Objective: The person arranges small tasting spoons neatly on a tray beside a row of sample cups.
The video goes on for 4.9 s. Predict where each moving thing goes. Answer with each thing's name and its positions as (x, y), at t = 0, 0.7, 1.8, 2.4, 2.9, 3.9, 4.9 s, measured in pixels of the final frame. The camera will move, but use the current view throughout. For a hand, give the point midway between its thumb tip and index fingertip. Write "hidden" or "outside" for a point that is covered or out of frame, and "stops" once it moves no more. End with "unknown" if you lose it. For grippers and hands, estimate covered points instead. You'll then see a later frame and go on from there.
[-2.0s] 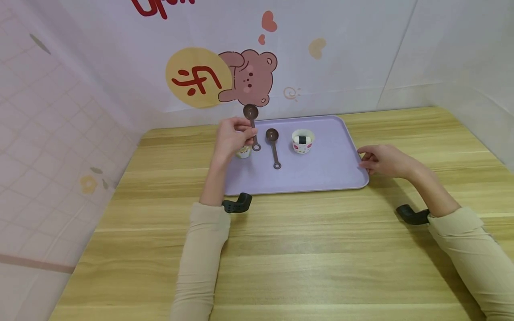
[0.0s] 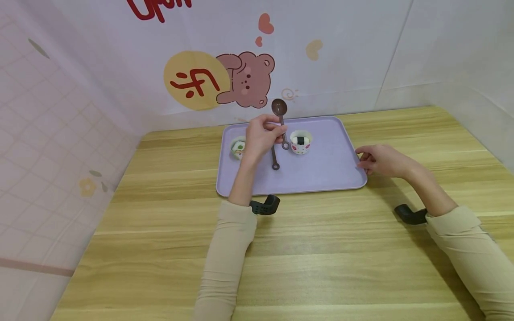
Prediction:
brown plastic tasting spoon: (282, 123) (295, 121) (307, 119) (314, 121) (318, 125) (329, 132) (334, 140)
left hand: (285, 124) (297, 120) (310, 118) (317, 120) (321, 124) (333, 131) (338, 139)

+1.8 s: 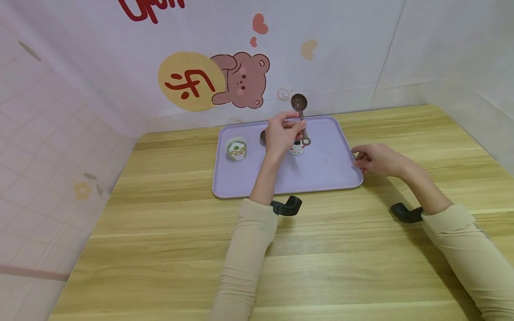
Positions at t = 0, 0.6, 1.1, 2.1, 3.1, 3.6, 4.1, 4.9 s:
brown plastic tasting spoon: (302, 119) (309, 121) (313, 125) (325, 132) (329, 140) (331, 143) stops
left hand: (305, 118) (312, 120) (317, 124) (328, 131) (334, 139) (334, 142) (336, 143) (334, 146)

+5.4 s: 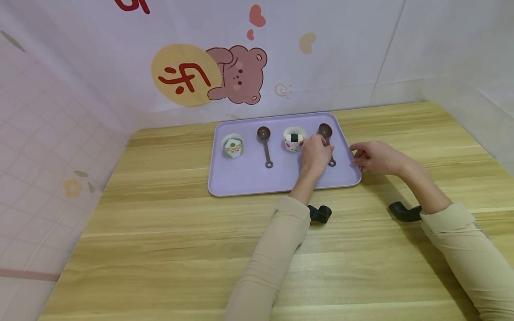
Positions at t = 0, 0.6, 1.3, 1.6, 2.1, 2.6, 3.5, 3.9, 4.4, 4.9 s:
left hand: (332, 145) (334, 146) (337, 140) (341, 139) (347, 137) (347, 135) (336, 136) (324, 136) (312, 135) (299, 136)
right hand: (353, 158) (353, 158) (353, 158) (353, 158) (354, 157) (353, 159) (351, 153) (348, 149) (344, 142) (338, 136)

